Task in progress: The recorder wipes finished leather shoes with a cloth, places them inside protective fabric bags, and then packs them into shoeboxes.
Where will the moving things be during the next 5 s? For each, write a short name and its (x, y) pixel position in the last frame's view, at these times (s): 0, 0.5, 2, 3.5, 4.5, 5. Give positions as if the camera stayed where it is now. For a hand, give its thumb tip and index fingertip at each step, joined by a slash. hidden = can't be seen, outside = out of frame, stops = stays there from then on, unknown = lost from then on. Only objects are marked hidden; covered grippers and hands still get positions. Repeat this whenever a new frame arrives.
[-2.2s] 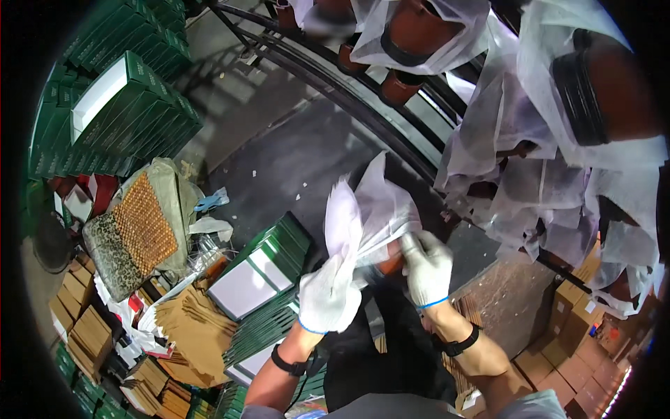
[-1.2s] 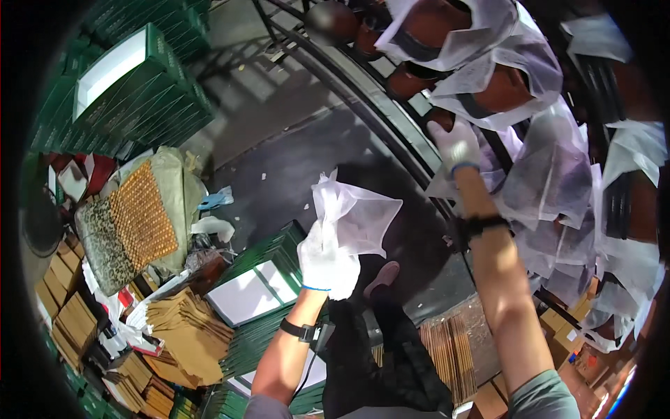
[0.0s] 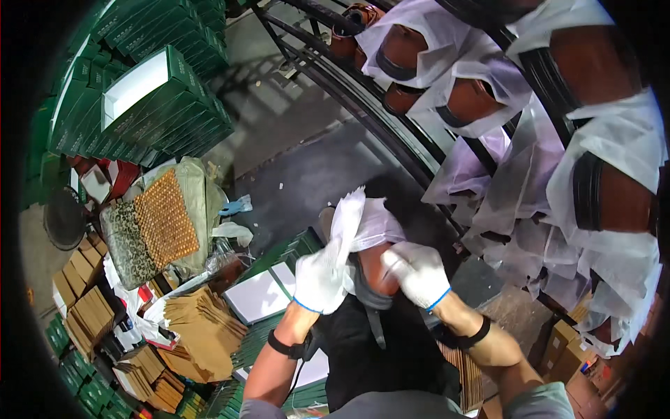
bunch of white fabric bags: (347, 230) (345, 204) (311, 180) (284, 152) (275, 155) (281, 151)
brown leather shoe: (377, 262) (445, 155) (424, 149) hidden hidden hidden
brown leather shoe: (402, 97) (402, 97) (327, 221) (407, 123) hidden hidden
brown leather shoe: (366, 50) (366, 50) (366, 50) (387, 38) (278, 171) (377, 68)
left hand: (343, 265)/(347, 234) (343, 198)/(346, 198) (312, 210)/(317, 187) (288, 181)/(275, 148) (273, 197)/(283, 162) (277, 139)/(282, 138)
right hand: (388, 260)/(391, 264) (446, 167)/(451, 165) (335, 268)/(349, 261) (373, 68)/(387, 65) (309, 188)/(316, 192) (367, 100)/(380, 92)

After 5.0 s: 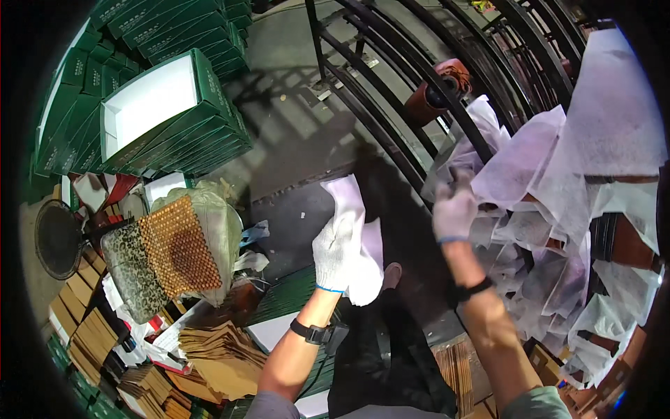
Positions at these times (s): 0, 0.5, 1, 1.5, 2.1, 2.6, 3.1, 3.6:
bunch of white fabric bags: (354, 230) (341, 212) (306, 220) (332, 219) (331, 232) (336, 263) (567, 410) outside
brown leather shoe: (437, 92) (437, 92) (383, 258) (363, 259) (366, 229) (359, 117) hidden hidden
left hand: (352, 219)/(351, 213) (327, 223)/(328, 219) (307, 231)/(301, 219) (336, 256)/(343, 234) (328, 261)/(328, 245) (426, 212)/(427, 200) (601, 382)/(600, 376) outside
right hand: (440, 184)/(451, 174) (400, 133)/(425, 115) (447, 255)/(433, 268) (372, 265)/(374, 272) (382, 239)/(381, 238) (352, 189)/(363, 161) (537, 314)/(537, 290) outside

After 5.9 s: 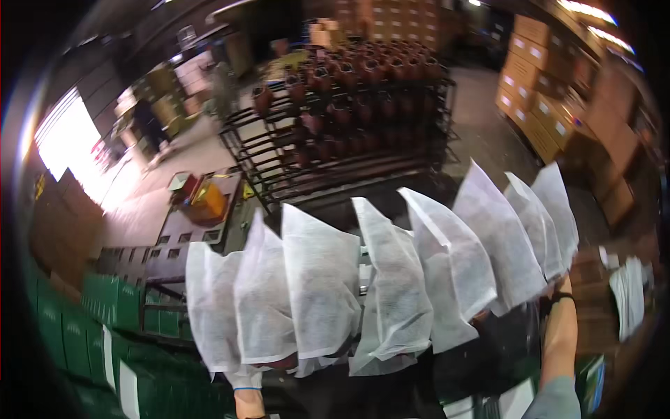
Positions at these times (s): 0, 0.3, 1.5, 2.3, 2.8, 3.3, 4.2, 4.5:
black metal shoe rack: (366, 314) (366, 362) outside stops
pair of brown shoes in white bags: (544, 225) (544, 225) (580, 322) outside outside outside hidden hidden
left hand: (239, 344)/(234, 327) (207, 345)/(207, 330) (255, 418)/(236, 409) outside outside outside outside outside
right hand: (555, 249)/(550, 248) (572, 316)/(564, 312) (555, 406)/(584, 391) outside outside outside outside outside

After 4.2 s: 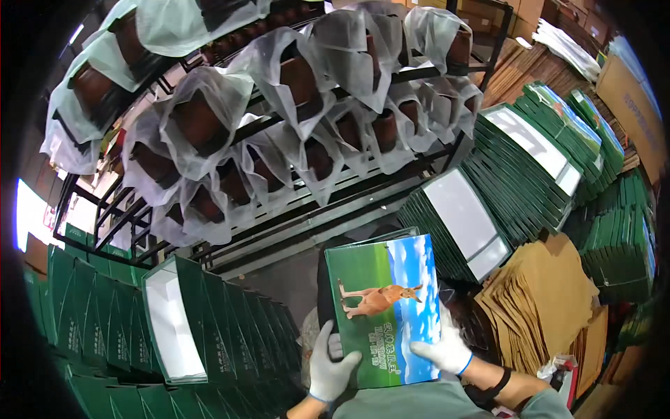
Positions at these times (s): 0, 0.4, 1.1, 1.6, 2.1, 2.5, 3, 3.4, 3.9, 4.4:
pair of brown shoes in white bags: outside outside outside outside outside (416, 31) (383, 252) (369, 294) (379, 305) hidden
green shoebox with white interior: (377, 314) (385, 314) (503, 133) outside outside stops
green shoebox with white interior: (178, 323) (178, 323) (178, 323) (178, 323) (145, 328) (366, 323) (366, 323) (366, 323) (373, 307) (380, 319)
shoebox lid with kangaroo picture: (384, 311) (388, 307) (509, 125) outside outside stops
shoebox lid with kangaroo picture: (466, 222) (466, 222) (466, 222) (466, 222) (466, 222) (466, 222) (466, 222) (466, 222) (550, 99) (383, 306)
left hand: (360, 352)/(330, 320) (352, 304)/(330, 258) (489, 174)/(444, 79) (462, 30)/outside (194, 317)/(191, 315) (317, 311)/(324, 298) (350, 275)/(331, 247) (325, 273)/(322, 259) (392, 267)/(380, 250) (369, 345)/(339, 312)
right hand: (415, 340)/(428, 297) (417, 294)/(417, 249) (546, 187)/(540, 146) outside outside (487, 7)/(488, 6) (402, 233)/(406, 222) (365, 262)/(352, 242) (565, 144)/(562, 143) (417, 332)/(432, 295)

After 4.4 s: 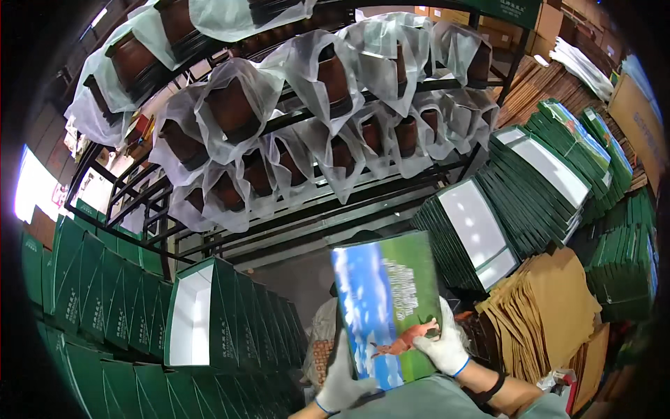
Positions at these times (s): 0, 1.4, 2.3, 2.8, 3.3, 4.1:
pair of brown shoes in white bags: (225, 16) (225, 16) outside (401, 292) (423, 287) (416, 287)
green shoebox with white interior: (387, 319) outside hidden hidden hidden hidden
green shoebox with white interior: (194, 314) (194, 314) (336, 270) (403, 338) stops
shoebox lid with kangaroo picture: (389, 309) outside hidden hidden hidden hidden
left hand: (373, 344)/(347, 309) outside (280, 324)/(288, 313) (361, 254)/(357, 244) (387, 253)/(385, 234) (394, 260)/(375, 242)
right hand: (421, 336)/(439, 301) outside outside (449, 306)/(461, 276) (392, 276)/(373, 250) (444, 267)/(423, 217)

